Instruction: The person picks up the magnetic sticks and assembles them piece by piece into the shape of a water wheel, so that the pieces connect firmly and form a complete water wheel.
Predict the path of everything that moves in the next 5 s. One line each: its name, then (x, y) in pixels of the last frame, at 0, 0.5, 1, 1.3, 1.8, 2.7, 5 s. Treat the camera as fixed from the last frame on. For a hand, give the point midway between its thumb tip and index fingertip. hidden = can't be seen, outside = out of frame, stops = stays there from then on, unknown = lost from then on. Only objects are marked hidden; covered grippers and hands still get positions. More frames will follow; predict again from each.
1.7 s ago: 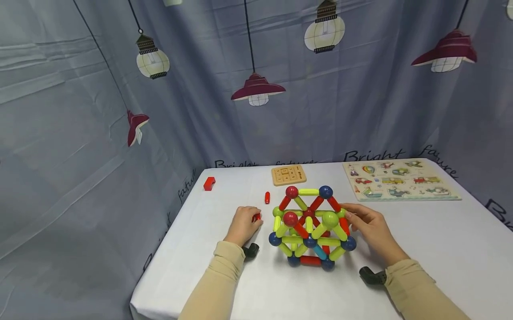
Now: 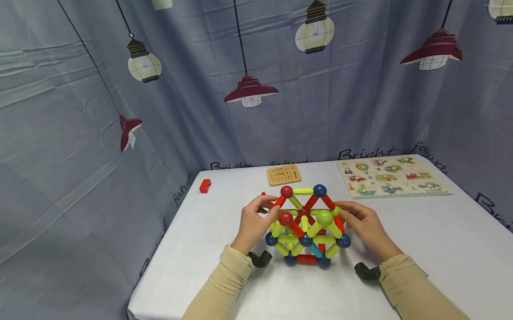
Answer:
red magnetic stick: (268, 210) (287, 204) stops
red magnetic stick: (247, 214) (247, 214) (247, 214) (247, 214) (255, 205) (268, 191) (321, 202)
left hand: (284, 204) (287, 203) (293, 211) (294, 212) (261, 192) (272, 196) (274, 177)

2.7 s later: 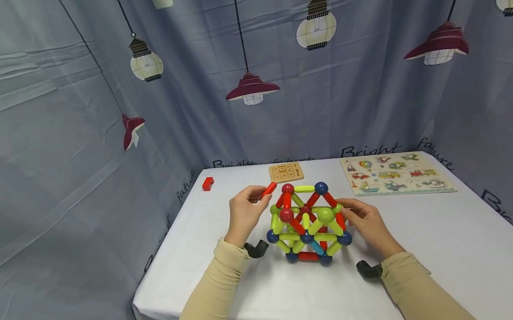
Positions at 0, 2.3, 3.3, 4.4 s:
red magnetic stick: (269, 189) (323, 200) stops
red magnetic stick: (264, 195) (264, 195) (262, 188) (305, 216)
left hand: (274, 194) (275, 176) (268, 190) (306, 219)

